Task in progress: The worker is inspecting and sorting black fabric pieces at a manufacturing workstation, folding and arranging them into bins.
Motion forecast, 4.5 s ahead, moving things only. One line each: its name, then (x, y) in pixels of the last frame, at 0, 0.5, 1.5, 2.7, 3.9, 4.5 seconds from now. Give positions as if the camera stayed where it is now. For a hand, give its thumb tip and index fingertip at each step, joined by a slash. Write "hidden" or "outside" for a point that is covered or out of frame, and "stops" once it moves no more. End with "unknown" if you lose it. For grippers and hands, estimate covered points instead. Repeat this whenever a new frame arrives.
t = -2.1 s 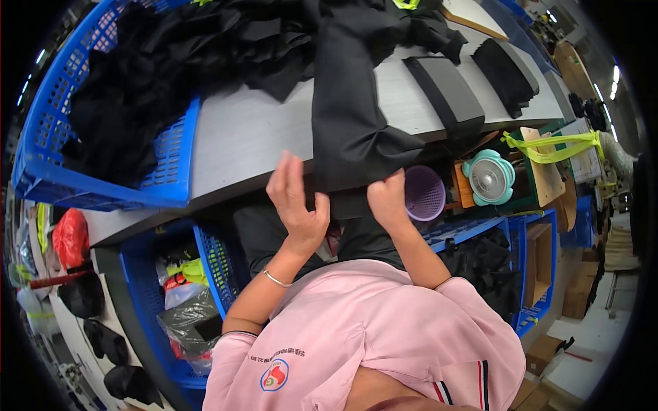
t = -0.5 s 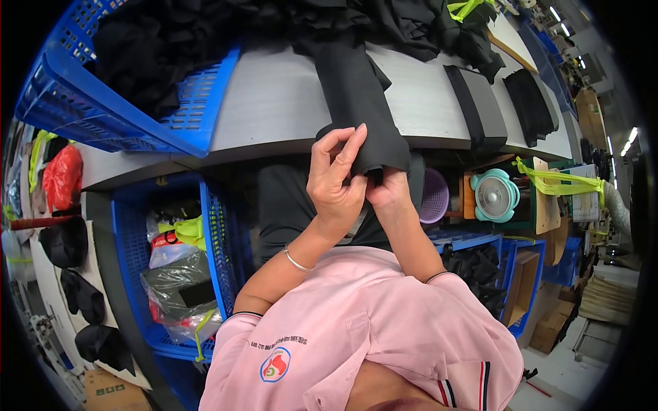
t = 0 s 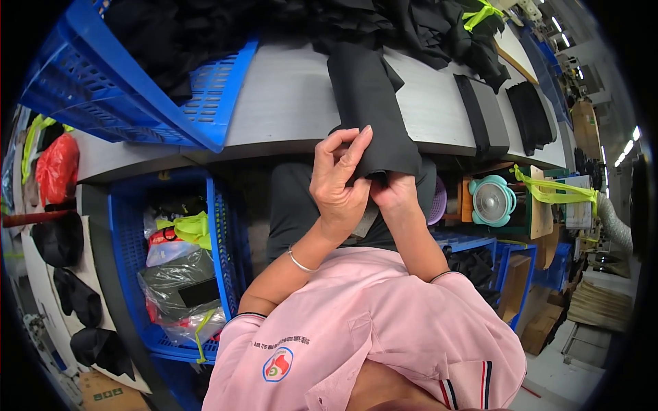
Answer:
black fabric sleeve with loop: (372, 113) (348, 97) (427, 108) (405, 99) (382, 140) (373, 163)
left hand: (357, 170)/(371, 132) (336, 173)/(330, 130) (396, 160)/(404, 164) (394, 123)/(387, 104) (365, 141)/(359, 123) (346, 154)/(357, 150)
right hand: (390, 136)/(376, 126) (369, 128)/(356, 118) (403, 158)/(407, 132) (369, 140)/(374, 132) (438, 149)/(437, 140) (399, 165)/(391, 159)

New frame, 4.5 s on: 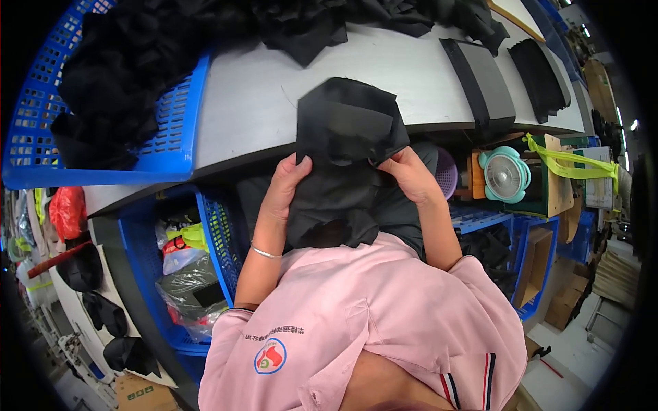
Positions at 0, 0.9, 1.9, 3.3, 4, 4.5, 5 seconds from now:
black fabric sleeve with loop: (341, 162) (345, 171) (347, 160) (343, 148) (384, 165) (489, 241) hidden
left hand: (309, 159)/(323, 151) (326, 159)/(328, 147) (329, 154)/(332, 139) (324, 156)/(328, 158) (330, 198)/(331, 192) (497, 395)/(504, 386) (542, 364)/(526, 377)
right hand: (372, 161)/(364, 154) (386, 177)/(372, 149) (380, 159)/(368, 159) (377, 186)/(373, 186) (409, 163)/(410, 162) (510, 245)/(503, 254) (466, 199)/(472, 192)

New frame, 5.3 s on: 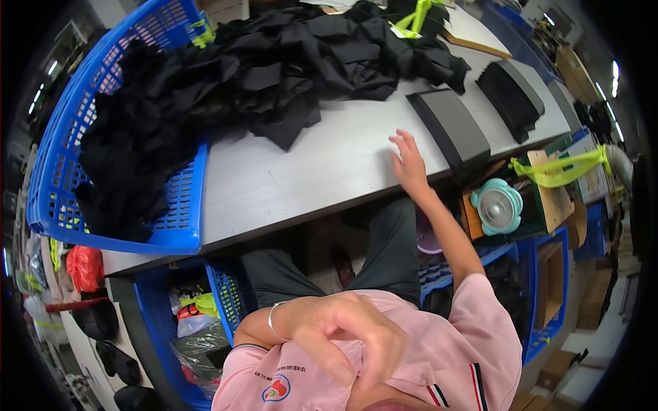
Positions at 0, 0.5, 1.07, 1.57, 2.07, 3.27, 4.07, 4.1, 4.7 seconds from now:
black fabric sleeve with loop: hidden (345, 111) (332, 170) (298, 184) (287, 184) (298, 194) (303, 246) (302, 247) (332, 222)
left hand: (339, 393)/(366, 392) (304, 232)/(312, 225) (322, 210)/(304, 186) (315, 202)/(312, 195) (342, 238)/(343, 232) (268, 161)/(276, 164) (268, 180)/(283, 185) (272, 184)/(288, 190) (294, 241)/(303, 230)
right hand: (395, 154)/(393, 141) (359, 140)/(355, 137) (341, 216)/(341, 195) (324, 226)/(318, 221) (331, 188)/(321, 179) (284, 172)/(283, 169) (315, 213)/(312, 198) (301, 214)/(295, 205) (303, 168)/(298, 158)

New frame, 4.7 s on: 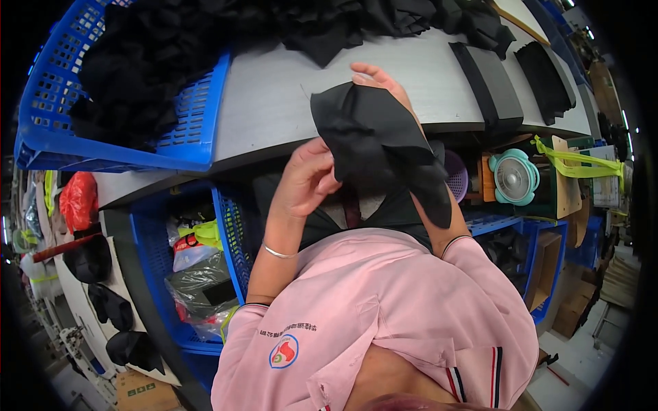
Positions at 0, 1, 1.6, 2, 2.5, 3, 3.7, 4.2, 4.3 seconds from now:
black fabric sleeve with loop: (378, 142) (307, 200) (311, 213) (317, 195) (315, 196) (349, 153) (377, 87) (386, 87) (384, 86)
left hand: (333, 157)/(345, 146) (311, 96)/(315, 58) (341, 142)/(344, 119) (335, 135)/(339, 123) (356, 156)/(353, 120) (348, 175)/(343, 149) (335, 90)/(331, 79) (352, 92)/(363, 87) (349, 89)/(365, 86)
right hand: (354, 78)/(345, 69) (302, 229)/(294, 216) (355, 159)/(346, 151) (390, 168)/(385, 180) (362, 182)/(367, 189) (398, 71)/(388, 80) (402, 117)/(400, 107) (397, 114)/(385, 103) (397, 114)/(387, 104)

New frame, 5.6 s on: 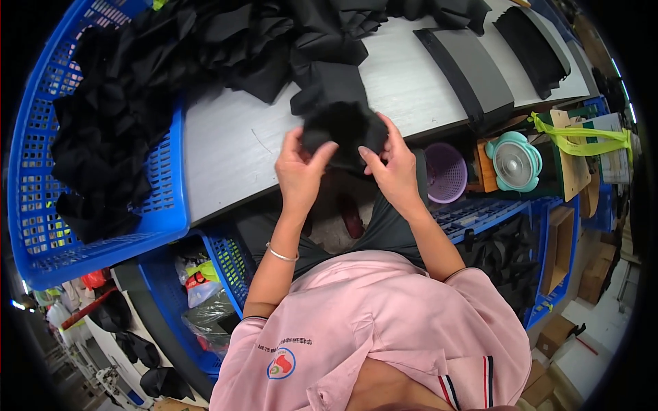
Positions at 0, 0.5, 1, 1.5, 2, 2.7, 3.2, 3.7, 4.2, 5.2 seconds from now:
black fabric sleeve with loop: (335, 105) (336, 102) (343, 101) (343, 101) (343, 101) (338, 97) (366, 129) (370, 119) (354, 125) (373, 110)
gray stiffener panel: (476, 69) (476, 69) (479, 64) (307, 170) (292, 201) (384, 203) hidden hidden hidden hidden
left hand: (329, 145)/(313, 134) (337, 108)/(337, 99) (360, 145)/(349, 116) (297, 212)/(329, 135) (308, 203)/(316, 183) (310, 149)/(318, 126) (387, 216)/(422, 199) (364, 201)/(327, 162) (346, 204)/(347, 167) (324, 189)/(322, 164)
right hand: (363, 152)/(377, 120) (382, 139)/(382, 121) (477, 82)/(481, 78) (351, 238)/(350, 224) (367, 218)/(377, 197) (402, 221)/(405, 197) (378, 180)/(379, 176) (393, 146)/(376, 122) (387, 148)/(361, 137) (362, 164)/(365, 147)

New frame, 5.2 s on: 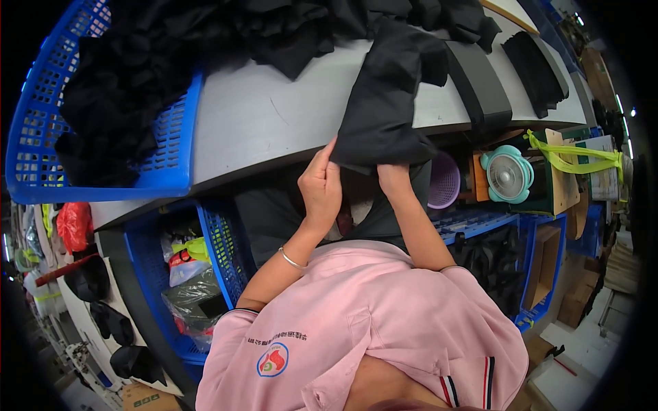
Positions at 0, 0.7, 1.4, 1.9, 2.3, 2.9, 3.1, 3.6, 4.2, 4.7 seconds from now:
black fabric sleeve with loop: (385, 101) (380, 98) (368, 93) (367, 84) (367, 95) (334, 147) (352, 167) (354, 141) (343, 138) (344, 140)
left hand: (333, 164)/(334, 140) (357, 156)/(362, 166) (323, 126)/(308, 113) (379, 136)/(397, 117) (392, 166)/(401, 159) (306, 148)/(318, 142) (311, 161)/(324, 162) (326, 199)/(330, 185) (318, 191)/(319, 203) (322, 190)/(323, 199)
right hand: (369, 149)/(373, 134) (357, 139)/(359, 127) (346, 131)/(348, 130) (337, 138)/(339, 125) (346, 157)/(343, 146) (385, 202)/(382, 188) (393, 167)/(389, 153) (385, 129)/(376, 130) (378, 89)/(382, 85) (377, 91)/(383, 88)

